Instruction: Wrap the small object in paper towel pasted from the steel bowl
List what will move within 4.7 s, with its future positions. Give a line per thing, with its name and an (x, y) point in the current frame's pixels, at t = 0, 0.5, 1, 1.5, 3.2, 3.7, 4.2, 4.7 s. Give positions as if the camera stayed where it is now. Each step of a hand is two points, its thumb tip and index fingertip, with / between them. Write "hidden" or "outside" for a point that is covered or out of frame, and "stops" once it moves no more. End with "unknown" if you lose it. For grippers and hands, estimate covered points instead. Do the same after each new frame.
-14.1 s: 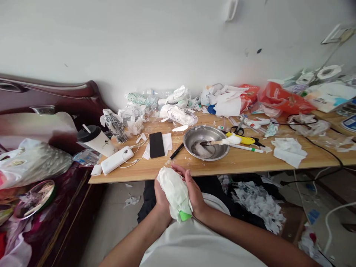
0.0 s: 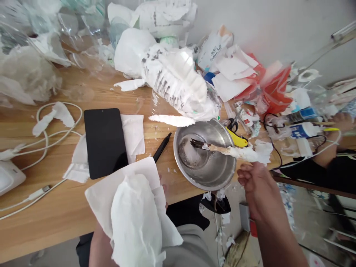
paper-covered green bottle: hidden (156, 225) (172, 230) (178, 225) hidden (166, 224) (172, 232) (170, 230)
white paper towel sheet: hidden (153, 202) (163, 204) (166, 206) hidden (155, 212) (163, 225) (162, 226)
brush with paper-wrapped handle: (231, 151) (253, 143) (253, 139) (254, 135) (208, 130) (204, 141) (216, 144) (225, 135)
right hand: (258, 164)/(250, 164) (252, 145)/(252, 138) unknown

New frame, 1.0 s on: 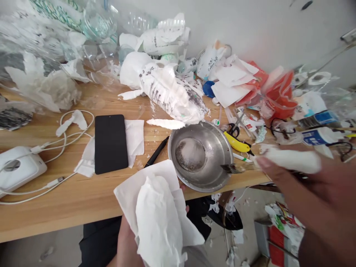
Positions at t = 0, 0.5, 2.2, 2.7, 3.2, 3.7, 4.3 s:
paper-covered green bottle: (159, 222) (165, 219) hidden (154, 217) (158, 224) (157, 222) (163, 220)
white paper towel sheet: (153, 199) (156, 200) hidden (144, 204) (149, 215) (149, 218) (157, 214)
brush with paper-wrapped handle: (242, 141) (241, 137) (199, 132) (195, 143) (206, 145) (215, 137) (202, 140)

